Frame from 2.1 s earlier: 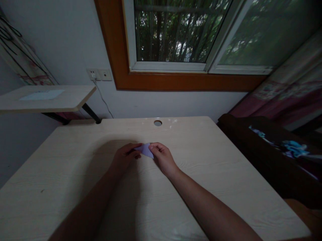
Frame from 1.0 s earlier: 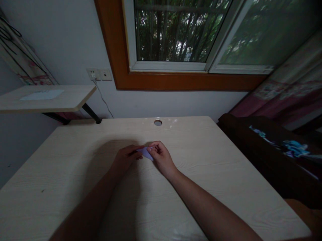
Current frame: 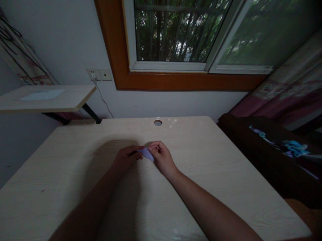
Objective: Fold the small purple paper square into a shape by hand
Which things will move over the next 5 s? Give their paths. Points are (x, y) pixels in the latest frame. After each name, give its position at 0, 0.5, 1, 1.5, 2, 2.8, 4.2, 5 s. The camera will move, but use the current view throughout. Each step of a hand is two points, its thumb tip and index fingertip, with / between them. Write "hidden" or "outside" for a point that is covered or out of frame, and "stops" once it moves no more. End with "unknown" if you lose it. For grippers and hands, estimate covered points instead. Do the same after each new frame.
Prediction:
left hand: (140, 154)/(144, 148) (141, 153)/(144, 148) (140, 151)/(144, 147) (141, 152)/(143, 146) (142, 153)/(142, 155) (140, 150)/(139, 158) stops

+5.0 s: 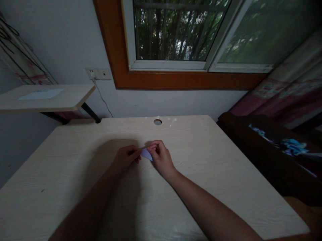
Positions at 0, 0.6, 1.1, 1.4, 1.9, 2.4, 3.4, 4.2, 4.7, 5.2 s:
folded purple paper: (146, 153) (147, 151) (146, 151) (148, 149) (149, 150) (149, 151) (139, 140) (147, 151) (147, 150) (148, 149)
left hand: (141, 151)/(140, 156) (135, 147)/(135, 151) (140, 150)/(139, 155) (140, 150)/(140, 156) (142, 152)/(141, 155) (141, 152)/(140, 157) (131, 143)/(131, 148) (143, 153)/(141, 159) (142, 151)/(142, 160) (142, 150)/(141, 157)
right hand: (149, 148)/(151, 146) (152, 147)/(153, 145) (148, 150)/(151, 144) (144, 153)/(149, 142) (145, 154)/(149, 143) (144, 154)/(148, 143) (153, 145)/(159, 140) (149, 148)/(151, 143) (153, 147)/(153, 142) (155, 145)/(156, 141)

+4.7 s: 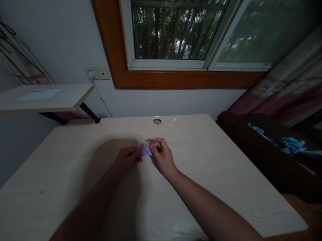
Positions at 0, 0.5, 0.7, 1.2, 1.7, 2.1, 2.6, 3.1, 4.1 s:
folded purple paper: (146, 150) (147, 148) (148, 148) (150, 145) (148, 148) (148, 149) (149, 150) (146, 149) (147, 149)
left hand: (141, 150)/(141, 159) (140, 150)/(140, 157) (141, 150)/(141, 157) (137, 149)/(137, 154) (140, 152)/(142, 147) (141, 151)/(142, 151) (139, 149)/(139, 150) (139, 150)/(139, 150) (141, 151)/(139, 154)
right hand: (152, 146)/(152, 141) (154, 144)/(155, 140) (154, 144)/(156, 140) (157, 142)/(158, 139) (154, 144)/(156, 141) (152, 145)/(153, 143) (145, 151)/(146, 149) (149, 148)/(150, 143) (147, 150)/(151, 141)

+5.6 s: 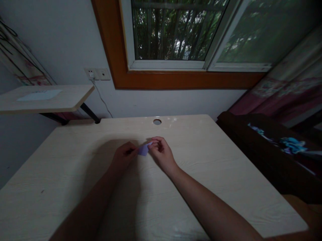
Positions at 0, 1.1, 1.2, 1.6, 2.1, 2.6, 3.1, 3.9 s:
folded purple paper: (144, 150) (151, 145) (150, 146) (145, 150) (143, 152) stops
left hand: (138, 150)/(136, 154) (135, 147)/(134, 151) (134, 146)/(134, 150) (140, 151)/(140, 152) (140, 152)/(140, 152) (137, 150)/(137, 153) (135, 149)/(135, 152) (135, 149)/(134, 152)
right hand: (150, 146)/(152, 140) (157, 143)/(160, 138) (157, 143)/(160, 138) (149, 147)/(149, 143) (144, 152)/(142, 152) (148, 150)/(146, 151) (148, 146)/(147, 144) (149, 147)/(147, 149)

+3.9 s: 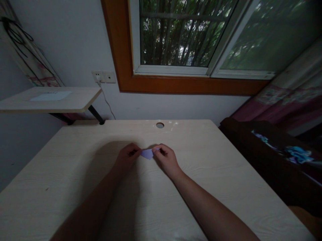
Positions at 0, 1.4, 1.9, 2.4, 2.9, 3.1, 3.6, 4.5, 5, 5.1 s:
right hand: (154, 150)/(152, 151) (149, 156)/(147, 156) (158, 147)/(156, 148) (153, 149)/(151, 150) (156, 148)/(153, 150) (157, 147)/(154, 150) (159, 146)/(156, 148) stops

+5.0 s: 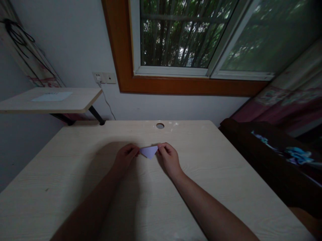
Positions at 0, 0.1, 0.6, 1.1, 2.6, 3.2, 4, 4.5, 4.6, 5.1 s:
folded purple paper: (149, 151) (149, 151) (150, 150) (148, 150) (145, 157) (145, 157) (148, 156) stops
left hand: (138, 149)/(138, 154) (138, 149)/(137, 154) (140, 156)/(142, 147) (142, 152)/(142, 155) (141, 152)/(141, 156) (141, 151)/(141, 157) (142, 151)/(141, 157) stops
right hand: (160, 146)/(157, 149) (159, 146)/(157, 149) (160, 145)/(158, 148) (158, 146)/(155, 152) (156, 147)/(154, 151) (154, 150)/(153, 153) (157, 149)/(155, 151) stops

